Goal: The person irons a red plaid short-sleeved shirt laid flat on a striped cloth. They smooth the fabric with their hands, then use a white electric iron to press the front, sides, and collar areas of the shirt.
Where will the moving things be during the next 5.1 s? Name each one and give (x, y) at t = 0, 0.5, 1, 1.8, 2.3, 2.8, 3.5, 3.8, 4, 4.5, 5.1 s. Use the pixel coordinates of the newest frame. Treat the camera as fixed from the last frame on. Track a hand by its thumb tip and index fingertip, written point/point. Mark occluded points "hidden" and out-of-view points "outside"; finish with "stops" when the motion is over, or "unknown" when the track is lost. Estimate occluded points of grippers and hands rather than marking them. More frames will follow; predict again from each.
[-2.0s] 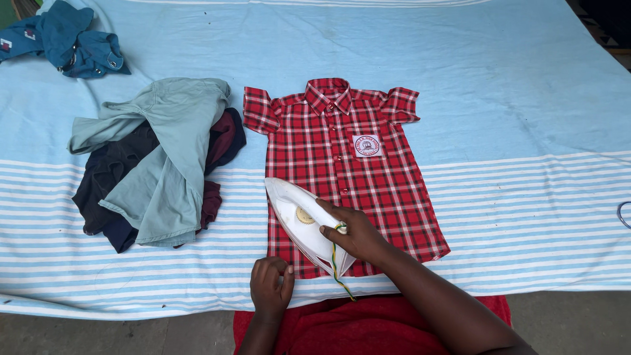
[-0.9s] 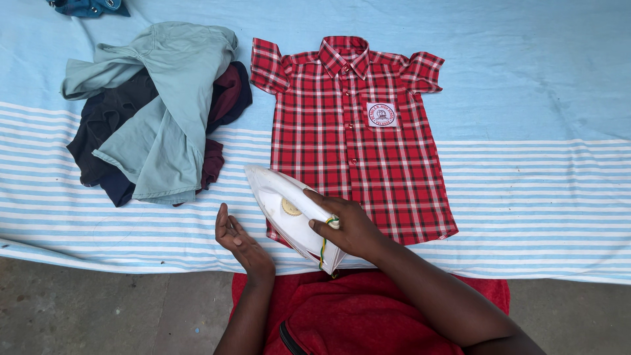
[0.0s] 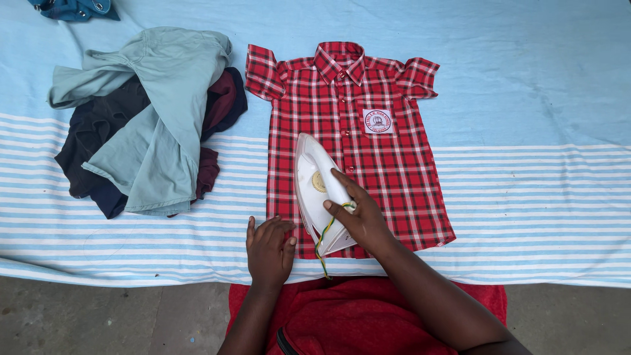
white electric iron: (322, 192) (315, 163) (319, 177) (318, 157) (316, 116) (313, 95) (319, 127) (322, 139) (323, 150) (326, 150) (322, 129)
left hand: (296, 234)/(292, 228) (304, 240)/(297, 234) (307, 244)/(298, 234) (309, 247)/(297, 235) (309, 249)/(296, 244) (311, 250)/(297, 247) (310, 245)/(297, 242) (309, 245)/(297, 241) (309, 244)/(297, 243) stops
right hand: (323, 207)/(330, 173) (302, 186)/(315, 146) (317, 198)/(321, 164) (316, 175)/(320, 142) (313, 131)/(316, 100) (313, 107)/(314, 75) (311, 140)/(318, 103) (310, 151)/(319, 114) (306, 163)/(319, 127) (302, 159)/(322, 127) (305, 136)/(322, 105)

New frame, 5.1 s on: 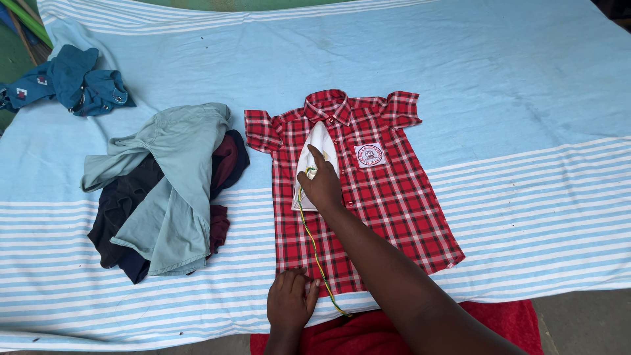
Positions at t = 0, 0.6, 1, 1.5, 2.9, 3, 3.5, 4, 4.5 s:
white electric iron: (317, 166) (313, 200) (310, 178) (303, 198) (304, 221) (303, 219) (301, 235) (292, 251) (300, 236)
left hand: (318, 279)/(306, 282) (318, 281)/(307, 284) (319, 282)/(308, 283) (319, 284)/(309, 285) (317, 287)/(309, 289) (317, 286)/(309, 290) (315, 288)/(308, 292) (310, 298)/(287, 280) (296, 277)/(288, 268)
right hand: (301, 176)/(312, 144) (305, 216)/(306, 180) (307, 190)/(304, 156) (308, 211)/(299, 175) (311, 239)/(296, 200) (311, 237)/(297, 198) (312, 258)/(295, 218) (309, 275)/(289, 235) (302, 260)/(300, 222)

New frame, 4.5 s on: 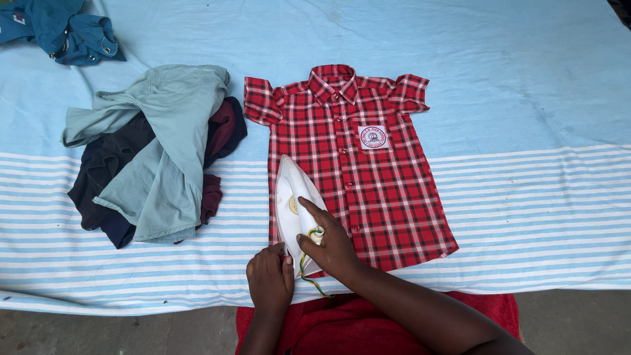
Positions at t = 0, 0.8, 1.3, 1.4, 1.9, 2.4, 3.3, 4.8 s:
white electric iron: (300, 214) (305, 189) (312, 175) (311, 169) (305, 192) (296, 195) (293, 221) (292, 213)
left hand: (289, 256)/(281, 246) (302, 255)/(284, 241) (299, 259)/(288, 250) (299, 259)/(289, 250) (299, 264)/(286, 247) (303, 271)/(282, 253) (302, 276)/(280, 255) (292, 262)/(277, 242)
right hand: (300, 239)/(300, 200) (306, 206)/(304, 166) (312, 189)/(312, 153) (311, 183)/(312, 147) (310, 212)/(307, 173) (300, 212)/(292, 172) (307, 246)/(289, 206) (297, 236)/(292, 197)

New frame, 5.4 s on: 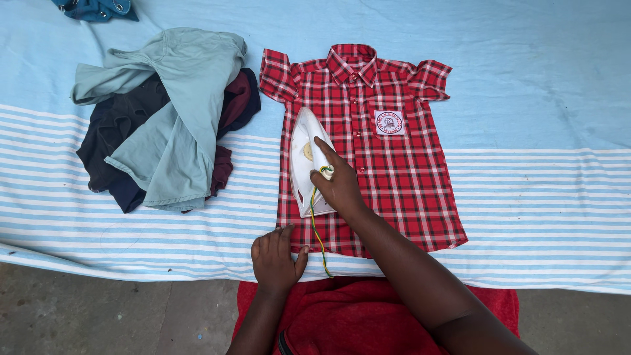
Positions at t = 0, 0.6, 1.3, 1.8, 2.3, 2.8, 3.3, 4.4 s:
white electric iron: (313, 161) (318, 163) (318, 159) (319, 168) (319, 168) (321, 171) (315, 186) (319, 167)
right hand: (313, 174)/(318, 139) (318, 179)/(323, 141) (316, 171)/(322, 138) (317, 183)/(322, 146) (318, 181)/(323, 147) (318, 184)/(322, 149) (311, 204)/(317, 167) (314, 178)/(322, 145)

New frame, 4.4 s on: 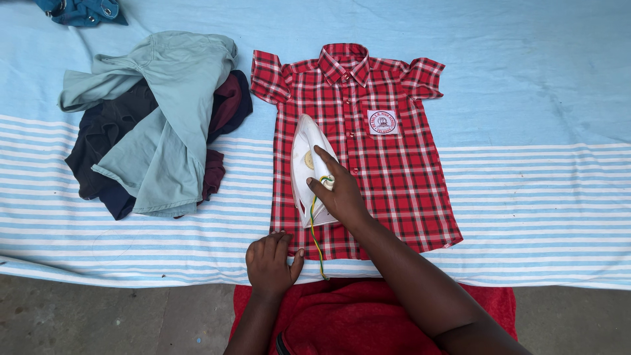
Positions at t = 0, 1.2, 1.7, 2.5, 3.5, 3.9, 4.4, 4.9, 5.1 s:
white electric iron: (314, 170) (387, 162) (397, 161) (397, 156) (387, 110) (382, 112) (383, 110) (379, 105) (379, 103)
left hand: (301, 248)/(288, 235) (300, 247)/(286, 236) (297, 248)/(285, 236) (297, 247)/(286, 239) (366, 151)/(361, 162) stops
right hand: (309, 181)/(317, 148) (390, 168)/(399, 135) (406, 171)/(410, 138) (398, 166)/(409, 134) (396, 124)/(403, 97) (398, 128)/(404, 100) (399, 126)/(406, 100) (391, 116)/(397, 90) (392, 113)/(397, 87)

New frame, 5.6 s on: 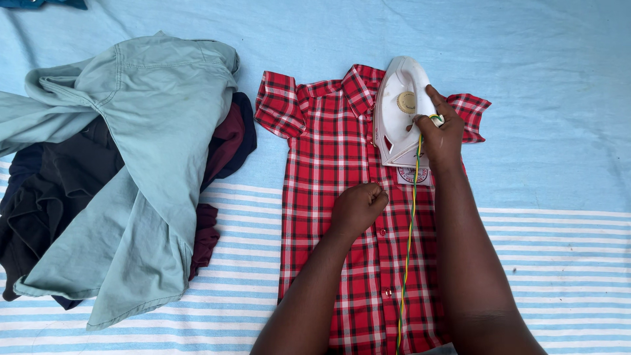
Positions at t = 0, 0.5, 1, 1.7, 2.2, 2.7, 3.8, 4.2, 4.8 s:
white electric iron: (405, 110) (406, 101) (405, 89) (420, 160) (391, 148) (378, 136) (364, 106) (358, 73) (455, 188)
left hand: (386, 195)/(376, 205) (387, 195)/(377, 206) (389, 193)/(377, 205) (356, 163)/(359, 186) (354, 164)/(364, 182) (355, 164)/(364, 180) (351, 162)/(364, 181) (360, 162)/(365, 182) (368, 162)/(364, 184)
right hand: (419, 120)/(428, 88) (419, 108)/(425, 79) (417, 92)/(428, 61) (450, 191)/(452, 158) (414, 179)/(410, 144) (399, 156)/(398, 120) (378, 112)/(381, 79) (372, 74)/(374, 43) (497, 221)/(505, 183)

